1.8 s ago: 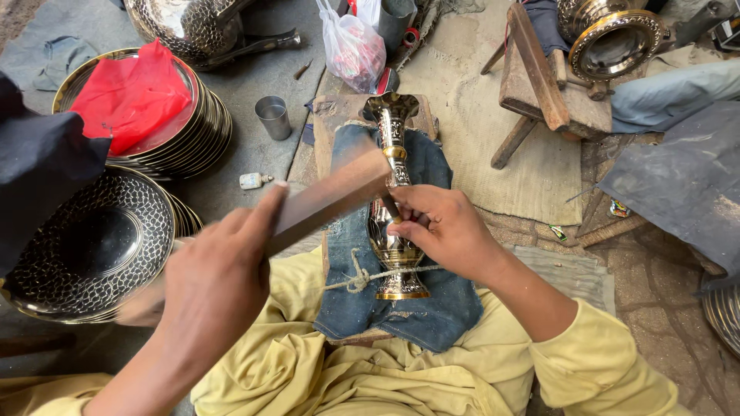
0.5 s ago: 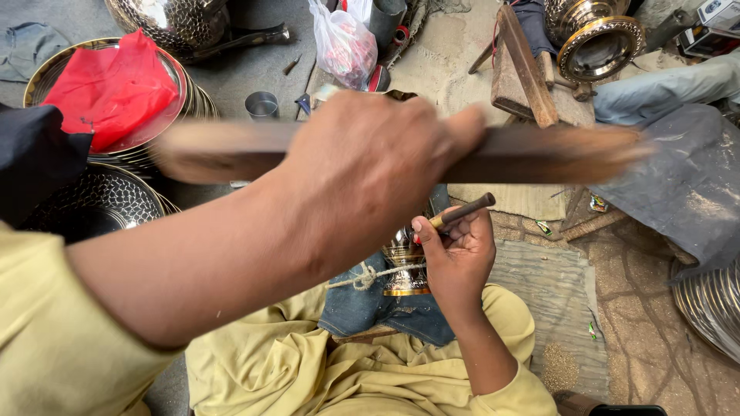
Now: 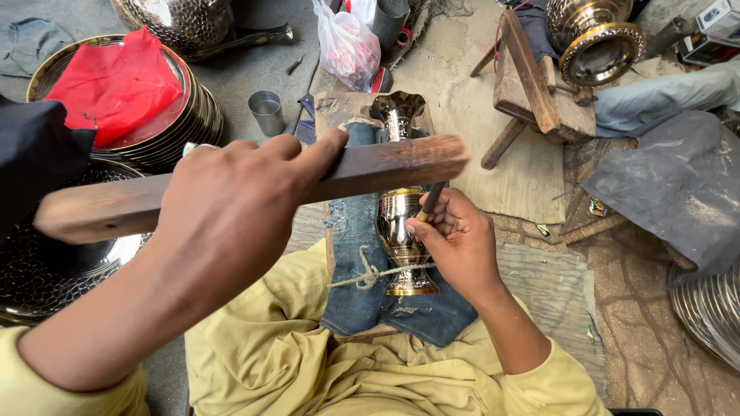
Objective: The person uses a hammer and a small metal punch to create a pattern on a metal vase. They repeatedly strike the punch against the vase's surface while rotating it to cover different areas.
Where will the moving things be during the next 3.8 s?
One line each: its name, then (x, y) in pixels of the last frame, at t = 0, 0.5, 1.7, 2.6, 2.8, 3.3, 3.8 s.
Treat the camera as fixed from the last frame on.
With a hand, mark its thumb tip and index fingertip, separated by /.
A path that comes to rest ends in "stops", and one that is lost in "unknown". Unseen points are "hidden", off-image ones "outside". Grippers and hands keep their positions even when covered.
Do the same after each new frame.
wooden bar mallet: (254, 188) (290, 235) (281, 155) (269, 139) (437, 119) (368, 115) (257, 199)
small metal punch: (428, 206) (410, 196) (401, 187) (453, 204) (455, 207) (440, 197) (412, 190)
left hand: (287, 185)/(325, 128) (282, 265)/(286, 205) (274, 217)/(282, 149) (343, 155)/(344, 142) (416, 129)/(444, 89) (366, 123)/(382, 102) (266, 208)/(295, 147)
right hand: (410, 222)/(420, 204) (403, 221)/(398, 195) (402, 213)/(400, 186) (419, 207)/(444, 202) (417, 209)/(443, 205) (410, 209)/(430, 202) (401, 214)/(404, 193)

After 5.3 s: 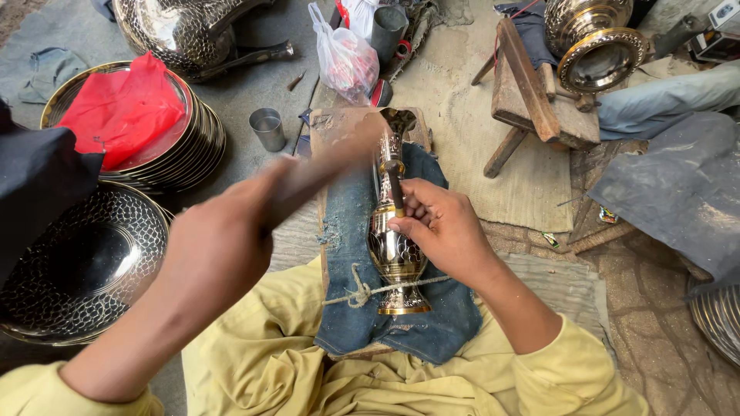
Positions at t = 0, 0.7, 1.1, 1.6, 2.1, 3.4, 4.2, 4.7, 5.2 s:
wooden bar mallet: (277, 194) (309, 147) (281, 146) (356, 147) (257, 145) (236, 223) (269, 140) (398, 125) (433, 173)
small metal punch: (397, 196) (437, 214) (448, 216) (455, 226) (433, 203) (379, 211) (425, 193) (447, 202) hidden
left hand: (263, 217)/(277, 154) (379, 166)/(393, 144) (367, 183)/(379, 140) (440, 193)/(458, 154) (323, 160)/(332, 147) (256, 265)/(237, 205) (318, 144)/(340, 129) (413, 155)/(430, 141) (496, 201)/(525, 153)
right hand: (391, 222)/(392, 194) (409, 218)/(433, 212) (414, 221)/(437, 219) (418, 225)/(440, 218) (406, 214)/(425, 202) (390, 231)/(369, 206) (405, 211)/(415, 187) (418, 210)/(439, 201) (435, 211)/(462, 186)

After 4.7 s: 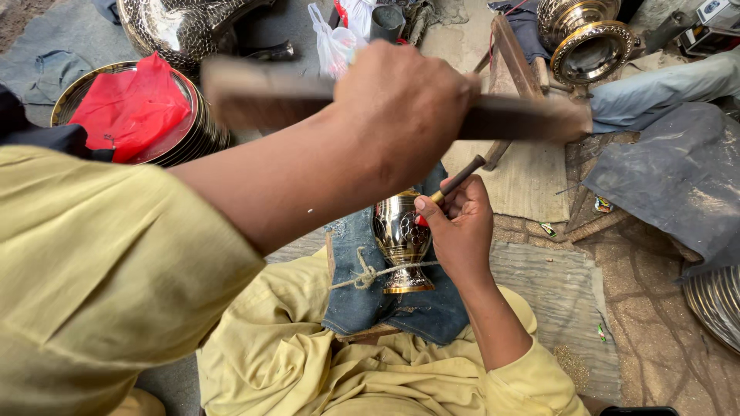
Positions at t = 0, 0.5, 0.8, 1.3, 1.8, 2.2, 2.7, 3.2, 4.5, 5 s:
wooden bar mallet: (399, 110) (434, 154) (393, 150) (323, 178) (331, 76) (404, 73) (363, 90) (312, 155) (275, 261) (412, 315)
small metal punch: (449, 188) hidden hidden hidden (423, 176) (437, 181) (445, 185) (408, 187) (518, 319) (508, 271)
left hand: (414, 138)/(430, 125) (496, 178)/(522, 130) (484, 204)/(527, 157) (307, 180)/(353, 121) (317, 130)/(328, 53) (372, 115)/(408, 46) (398, 108)/(412, 100) (289, 179)/(305, 129) (276, 285)/(265, 249) (398, 317)/(411, 289)
right hand: (420, 198)/(441, 188) (437, 197)/(463, 172) (434, 197)/(465, 170) (422, 204)/(431, 173) (409, 206)/(414, 170) (414, 202)/(431, 176) (417, 204)/(437, 182) (404, 215)/(401, 194) (491, 320)/(503, 306) (491, 290)/(497, 269)

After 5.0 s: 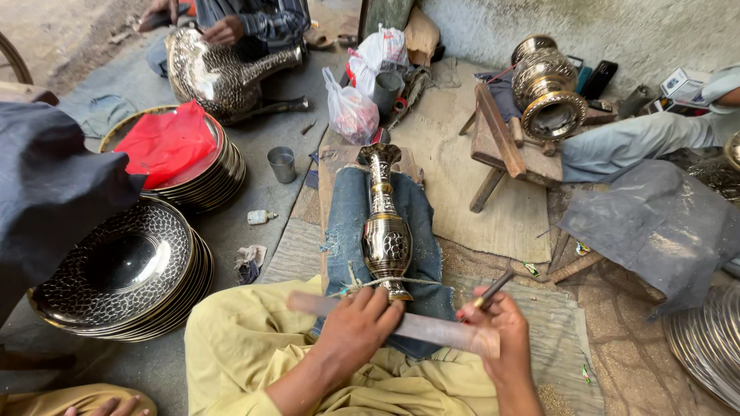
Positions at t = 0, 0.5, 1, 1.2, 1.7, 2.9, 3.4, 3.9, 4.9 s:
wooden bar mallet: (393, 325) (379, 350) (358, 245) (371, 234) (336, 258) (312, 250) (324, 238) (284, 308) (267, 305)
small metal punch: (487, 295) (445, 245) (445, 216) (445, 218) (431, 251) (407, 255) (405, 251) (388, 260) (377, 265)
slender engraved metal vase: (385, 223) (377, 232) (393, 239) stops
left hand: (380, 325)/(395, 300) (386, 354)/(404, 330) (376, 264)/(372, 233) (385, 265)/(376, 223) (338, 293)/(335, 233) (300, 259)/(337, 191) (293, 274)/(311, 203) (284, 322)/(292, 262) (278, 329)/(260, 285)
right hand: (470, 310)/(477, 292) (430, 261)/(438, 241) (427, 217)/(444, 207) (423, 219)/(437, 211) (408, 271)/(424, 247) (392, 270)/(404, 253) (391, 271)/(401, 254) (387, 277)/(389, 259) (391, 276)/(371, 258)

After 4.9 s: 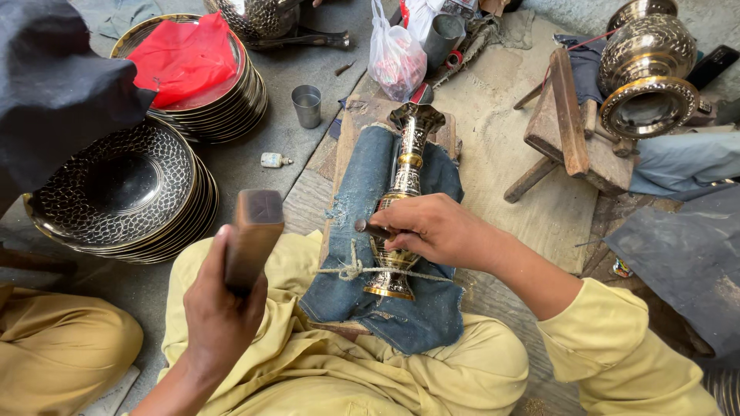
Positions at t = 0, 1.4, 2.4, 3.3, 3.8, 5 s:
wooden bar mallet: (249, 248) (312, 142) (284, 249) (253, 265) (264, 223) (365, 124)
small metal punch: (376, 230) (445, 215) (369, 233) (358, 237) (384, 212) (439, 216)
left hand: (259, 275)/(242, 225) (349, 153)/(385, 117) (271, 278)/(260, 226) (264, 274)/(237, 233) (259, 243)/(270, 180) (337, 135)/(385, 92)
right hand: (389, 245)/(371, 221) (412, 227)/(436, 211) (381, 253)/(370, 226) (383, 251)/(361, 229) (391, 238)/(388, 208) (405, 228)/(427, 218)

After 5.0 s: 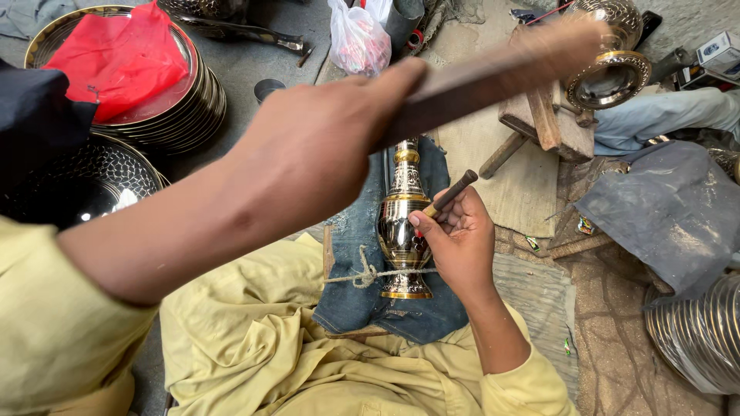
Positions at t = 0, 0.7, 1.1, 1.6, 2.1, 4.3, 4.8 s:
wooden bar mallet: (387, 121) (299, 172) (301, 228) (278, 292) (274, 216) (312, 299) (289, 188)
small metal punch: (445, 199) (419, 192) (397, 209) (388, 207) (395, 200) (534, 303) (457, 192)
left hand: (360, 135)/(405, 86) (293, 182)/(334, 117) (288, 259)/(287, 195) (287, 298)/(298, 235) (267, 235)/(285, 169) (310, 305)/(295, 273) (328, 243)/(311, 193)
right hand: (413, 215)/(433, 202) (406, 216)/(408, 198) (399, 229)/(396, 206) (401, 229)/(378, 200) (400, 224)/(393, 198) (508, 303)/(511, 294) (433, 206)/(453, 183)

